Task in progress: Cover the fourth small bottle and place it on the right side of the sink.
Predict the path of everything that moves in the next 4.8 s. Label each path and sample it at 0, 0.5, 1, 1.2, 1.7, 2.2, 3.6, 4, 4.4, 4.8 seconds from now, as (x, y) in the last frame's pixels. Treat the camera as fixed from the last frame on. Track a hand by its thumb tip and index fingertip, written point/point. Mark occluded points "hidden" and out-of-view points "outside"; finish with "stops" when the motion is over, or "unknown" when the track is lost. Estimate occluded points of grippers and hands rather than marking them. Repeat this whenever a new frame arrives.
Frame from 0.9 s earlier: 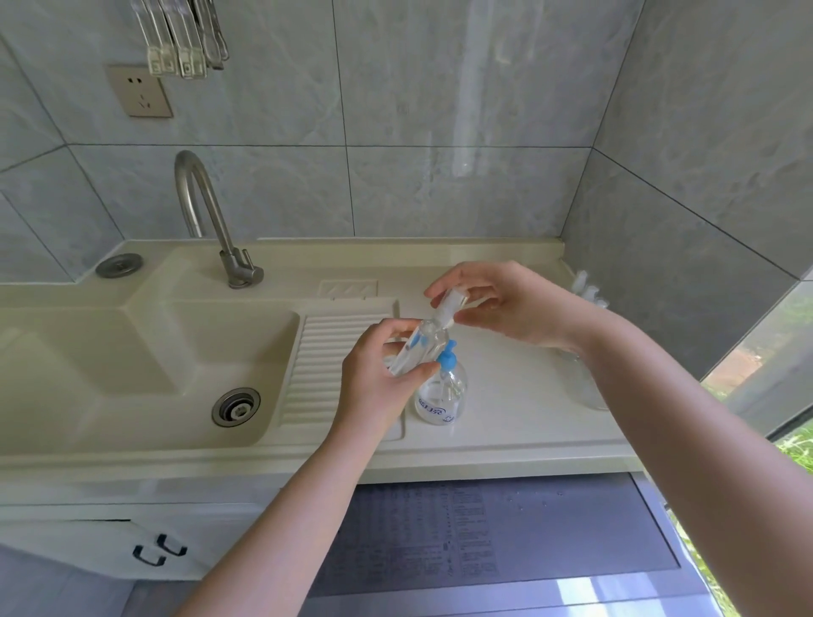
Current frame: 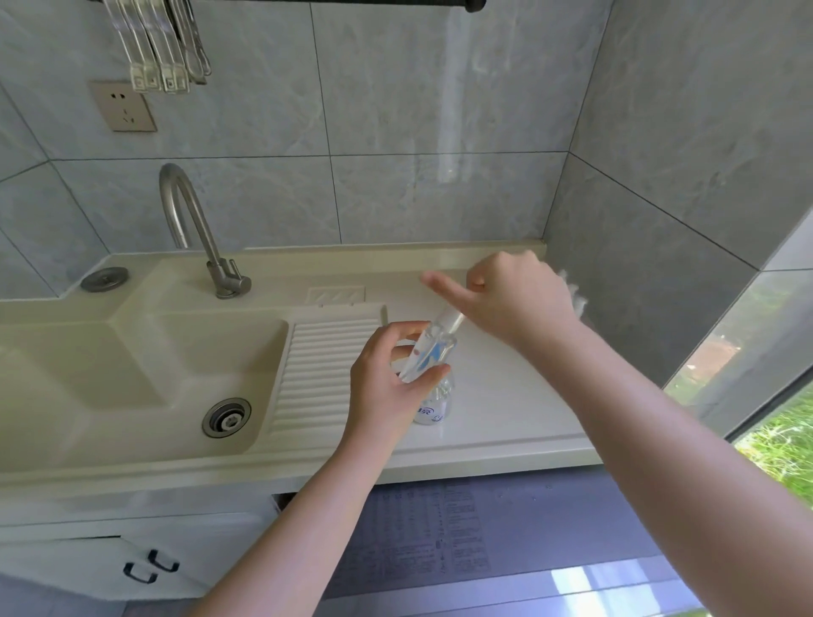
small clear bottle with white cap: (432, 345) (472, 344) (506, 346) (518, 347) (525, 355) (564, 340) (580, 350) (575, 346) stops
left hand: (447, 365)/(430, 327) (483, 368)/(469, 332) (517, 368)/(496, 335) (529, 369)/(507, 337) (537, 370)/(516, 335) (572, 360)/(544, 327) (543, 375)/(549, 351) (546, 369)/(551, 345) (545, 354)/(545, 332) (540, 331)/(540, 306)
right hand: (424, 272)/(488, 310) (479, 264)/(501, 300) (503, 328)/(503, 285) (508, 310)/(538, 311) (521, 326)/(530, 307) (558, 346)/(562, 341) (572, 351)/(586, 346) (569, 349)/(583, 342) (582, 348)/(605, 318) (572, 338)/(594, 298)

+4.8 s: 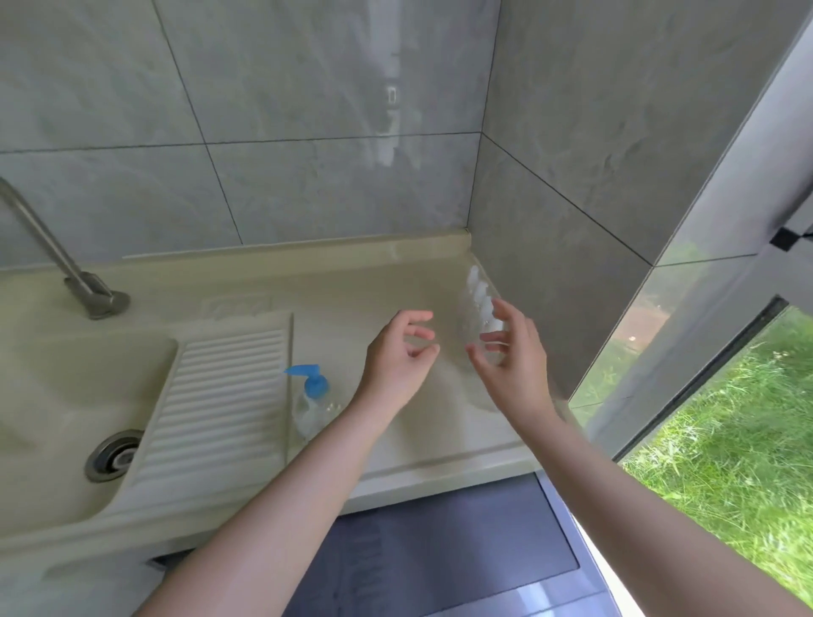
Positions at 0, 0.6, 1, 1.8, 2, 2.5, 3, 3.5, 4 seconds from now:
clear soap bottle with blue pump: (319, 408) (319, 408) (318, 410) (324, 410) (324, 409) (261, 354) (177, 292) (175, 285) (165, 283)
left hand: (432, 344)/(431, 316) (251, 341)/(253, 314) (233, 392)/(235, 372) (220, 449)/(224, 426) (217, 459)/(221, 435) (194, 410)/(198, 388) (127, 327)/(129, 302) (139, 313)/(136, 291) (141, 312)/(138, 291)
right hand: (471, 348)/(492, 302) (336, 414)/(352, 357) (295, 442)/(334, 375) (293, 441)/(339, 377) (295, 438)/(339, 379) (225, 378)/(265, 327) (149, 311)/(177, 269) (156, 303)/(174, 264) (146, 299)/(171, 250)

